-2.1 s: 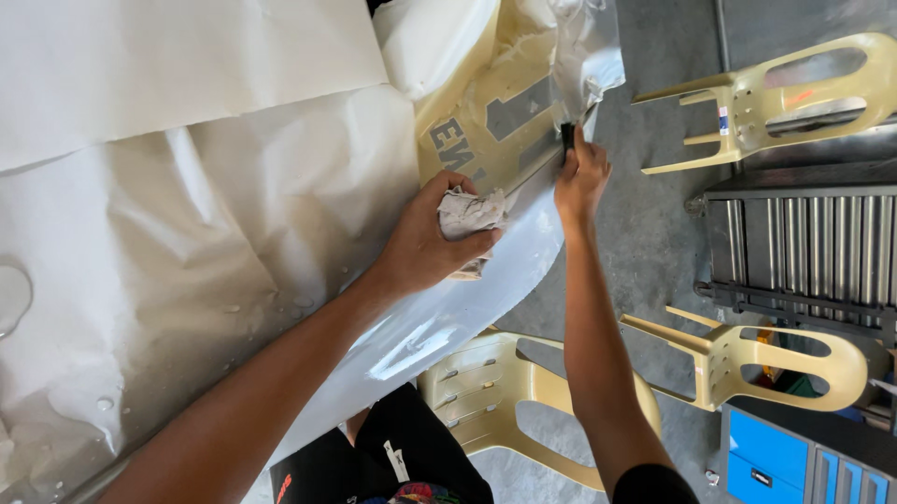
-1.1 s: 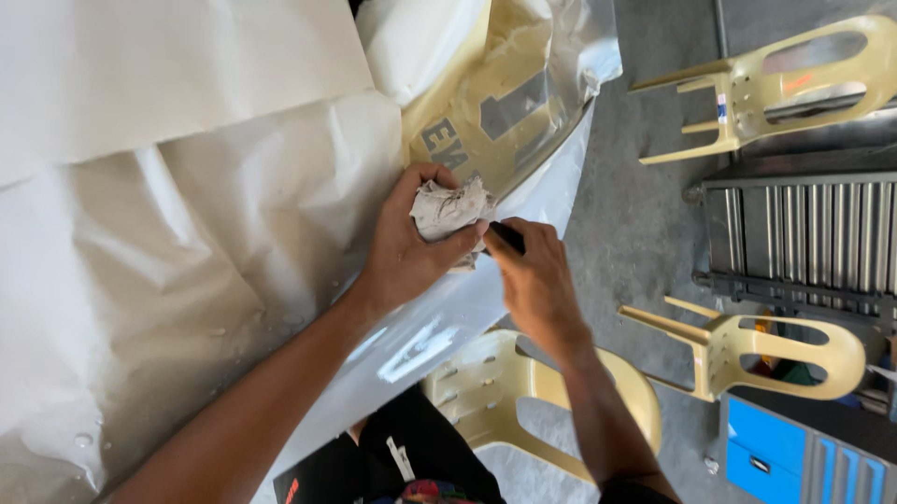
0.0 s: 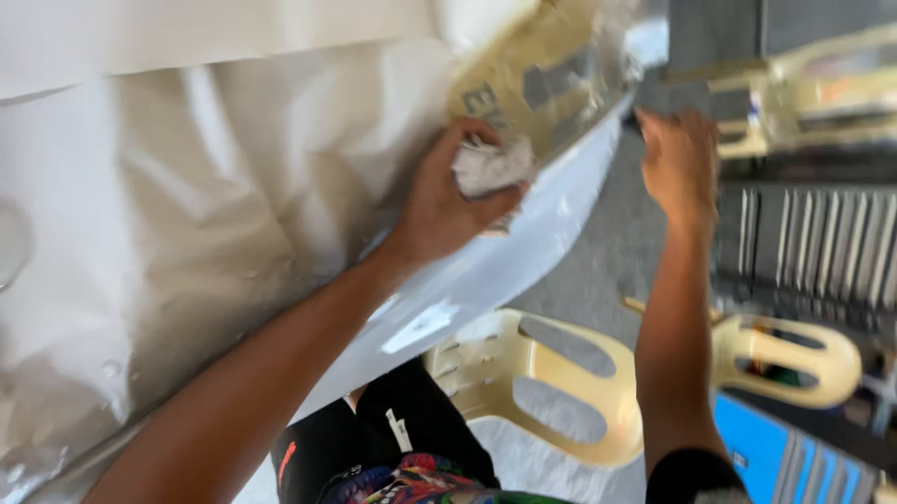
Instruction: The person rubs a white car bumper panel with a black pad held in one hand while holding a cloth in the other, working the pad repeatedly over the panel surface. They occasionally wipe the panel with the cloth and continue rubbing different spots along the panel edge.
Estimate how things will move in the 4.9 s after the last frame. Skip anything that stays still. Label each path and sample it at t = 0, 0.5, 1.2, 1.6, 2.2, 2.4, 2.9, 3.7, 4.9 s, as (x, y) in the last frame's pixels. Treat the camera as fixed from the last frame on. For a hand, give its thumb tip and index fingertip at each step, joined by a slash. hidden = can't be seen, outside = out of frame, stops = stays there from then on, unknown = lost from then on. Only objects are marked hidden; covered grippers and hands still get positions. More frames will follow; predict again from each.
crumpled off-white cloth: (492, 168) (456, 133) (474, 132) (475, 134) (481, 142) (480, 145) (478, 156) (467, 206) (444, 195)
black sanding pad: (638, 122) (508, 204) (616, 109) (583, 127) (584, 127) (598, 121) (615, 137) (459, 239) (444, 236)
left hand: (523, 193)/(500, 147) (467, 116)/(481, 83) (503, 126)/(487, 90) (499, 129)/(483, 89) (503, 138)/(490, 97) (507, 144)/(492, 98) (502, 165)/(489, 116) (471, 210)/(474, 154) (451, 207)/(440, 143)
right hand: (642, 142)/(625, 123) (517, 222)/(488, 193) (618, 112)/(603, 91) (613, 145)/(587, 122) (601, 150)/(588, 122) (595, 138)/(601, 115) (607, 137)/(617, 117) (454, 256)/(453, 236) (441, 242)/(445, 219)

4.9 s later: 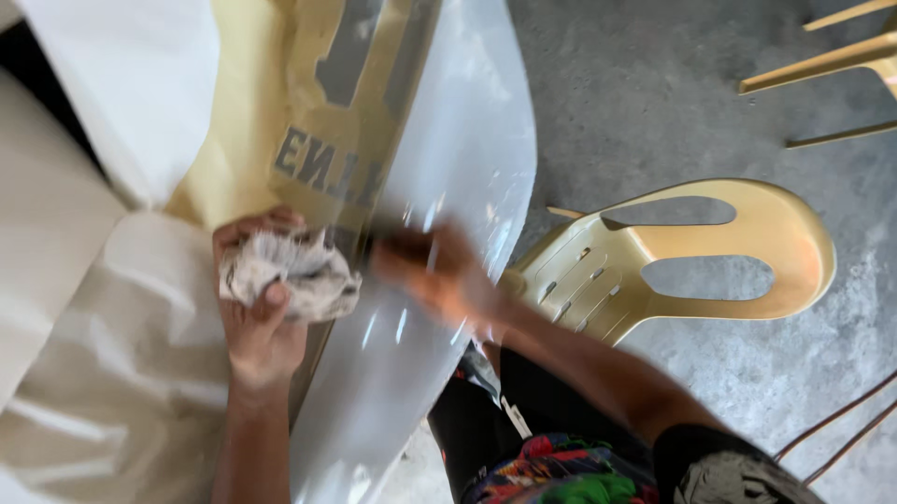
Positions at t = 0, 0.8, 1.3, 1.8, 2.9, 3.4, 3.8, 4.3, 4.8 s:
crumpled off-white cloth: (292, 274) (319, 259) (315, 256) (314, 258) (312, 257) (319, 259) (309, 240) (359, 295) (437, 447)
black sanding pad: (399, 249) (469, 20) (481, 23) (449, 134) (452, 221) (441, 278) (454, 216) (521, 396) (507, 387)
left hand: (285, 293)/(265, 228) (327, 265)/(299, 217) (321, 257)/(291, 210) (320, 261)/(291, 214) (316, 262)/(287, 216) (326, 262)/(298, 217) (315, 242)/(282, 201) (374, 315)/(345, 240) (420, 438)/(407, 428)
right hand: (404, 255)/(388, 236) (459, 43)/(450, 15) (477, 47)/(462, 14) (463, 179)/(448, 145) (507, 210)/(474, 210) (456, 278)/(450, 248) (494, 225)/(467, 214) (541, 406)/(529, 395) (514, 394)/(499, 377)

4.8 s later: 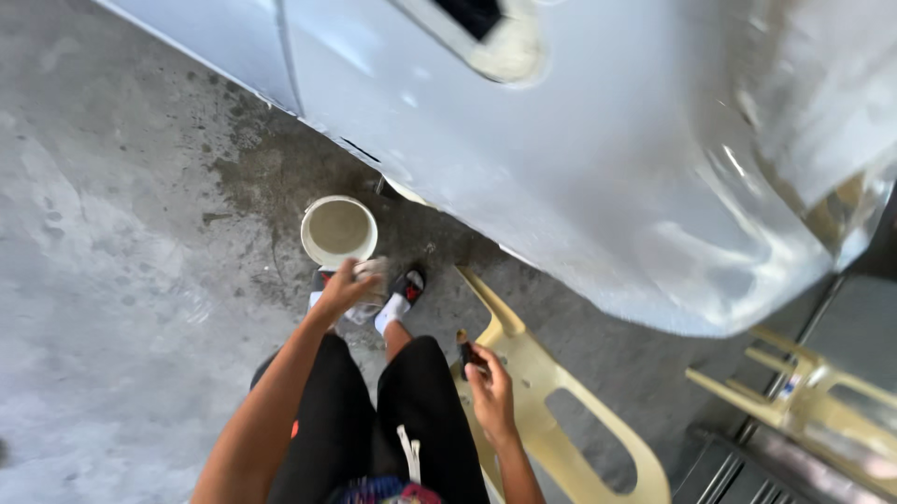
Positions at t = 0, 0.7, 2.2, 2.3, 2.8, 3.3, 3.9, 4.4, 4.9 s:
crumpled off-white cloth: (367, 287) hidden (585, 21) (574, 10) (694, 242) (694, 284) (764, 249) (725, 219) (718, 213)
black sanding pad: (468, 356) (471, 317) (527, 350) (534, 355) (543, 379) (544, 391) (544, 383) (612, 321) (764, 286)
left hand: (389, 269)/(374, 250) (348, 235)/(350, 222) (550, 71)/outside (555, 54)/outside (659, 261)/(709, 260) (664, 295)/(699, 302) (735, 260)/(772, 260) (686, 232)/(731, 237) (682, 227)/(736, 219)
right hand: (469, 365)/(471, 344) (466, 309)/(469, 285) (523, 369)/(531, 349) (532, 373)/(539, 354) (541, 393)/(544, 376) (540, 400)/(546, 387) (540, 391)/(548, 380) (594, 327)/(617, 323) (751, 291)/(768, 283)

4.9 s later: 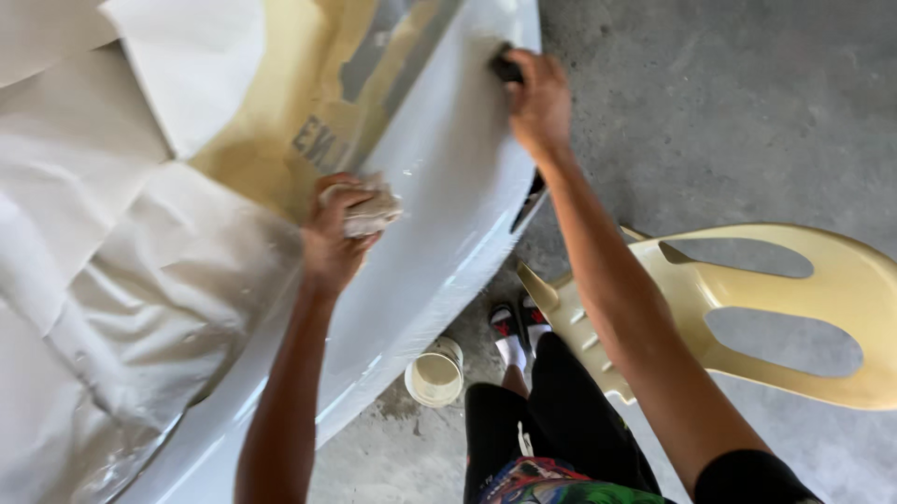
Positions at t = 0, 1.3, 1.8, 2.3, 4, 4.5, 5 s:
crumpled off-white cloth: (364, 206) (367, 168) (371, 164) (369, 166) (373, 164) (369, 166) (372, 190)
black sanding pad: (506, 64) (528, 93) (536, 96) (527, 95) (537, 73) (504, 114) (504, 194)
left hand: (383, 230)/(366, 196) (370, 151)/(364, 143) (370, 142)/(365, 138) (367, 145)/(362, 137) (373, 144)/(367, 134) (365, 145)/(360, 137) (382, 170)/(367, 166)
right hand: (509, 84)/(502, 60) (517, 109)/(521, 75) (521, 101)/(527, 71) (513, 110)/(519, 81) (525, 83)/(523, 43) (500, 136)/(497, 98) (507, 218)/(507, 200)

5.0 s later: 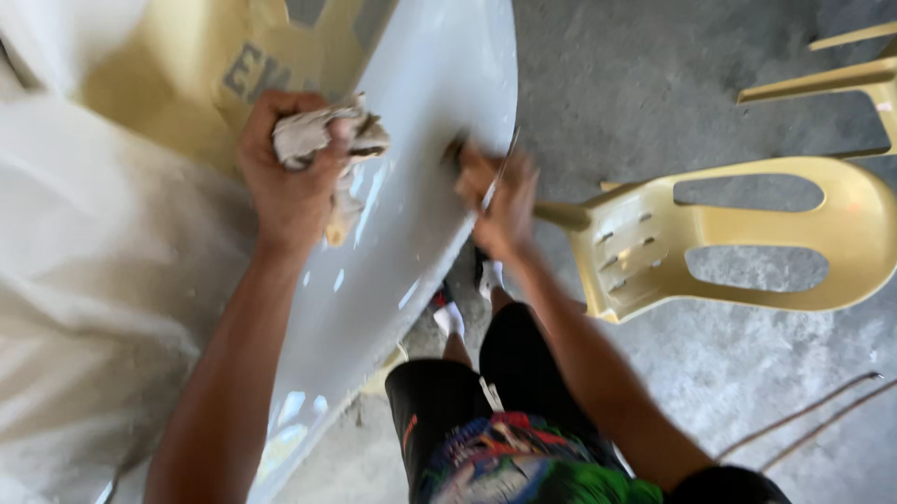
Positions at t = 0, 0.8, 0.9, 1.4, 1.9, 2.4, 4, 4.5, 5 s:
crumpled off-white cloth: (334, 147) (325, 140) (320, 137) (330, 124) (342, 124) (337, 117) (320, 121) stops
black sanding pad: (460, 154) (361, 299) (365, 300) (352, 309) (339, 333) (366, 275) (406, 225) (458, 186) (517, 107)
left hand: (347, 121)/(323, 117) (315, 104)/(307, 105) (308, 103)/(302, 106) (315, 88)/(310, 100) (314, 75)/(318, 74) (312, 76)/(314, 78) (293, 75)/(296, 79) (280, 80)/(293, 76) (279, 88)/(295, 83)
right hand: (466, 179)/(464, 160) (392, 312)/(369, 298) (401, 314)/(376, 304) (379, 323)/(357, 308) (362, 340)/(331, 331) (394, 288)/(371, 282) (411, 253)/(411, 233) (460, 214)/(461, 189) (503, 128)/(511, 106)

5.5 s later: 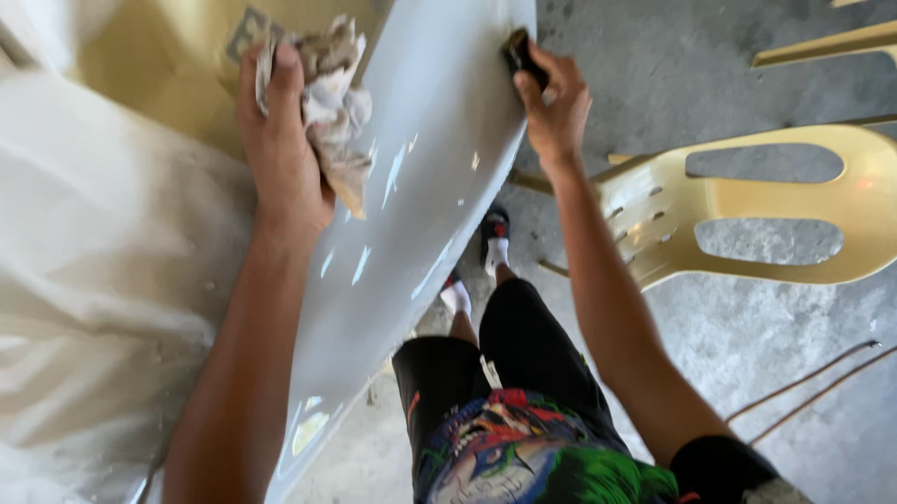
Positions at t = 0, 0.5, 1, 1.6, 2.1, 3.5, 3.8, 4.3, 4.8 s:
crumpled off-white cloth: (325, 98) (321, 106) (325, 108) (332, 106) (344, 98) (360, 91) (360, 88) (369, 104) (392, 113)
black sanding pad: (523, 57) (527, 60) (495, 90) (532, 52) (518, 70) (494, 128) (536, 14) (520, 47) (471, 93)
left hand: (279, 53)/(294, 51) (279, 60)/(292, 55) (286, 67)/(296, 66) (302, 68)/(303, 68) (321, 57)/(319, 61) (345, 44)/(341, 48) (345, 48)/(343, 52) (375, 65)/(355, 70) (410, 84)/(388, 84)
right hand: (516, 79)/(526, 54) (514, 88)/(521, 57) (505, 113)/(501, 92) (522, 73)/(528, 50) (510, 88)/(513, 56) (488, 136)/(495, 97) (522, 19)/outside (510, 55)/(517, 19) (467, 113)/(471, 64)

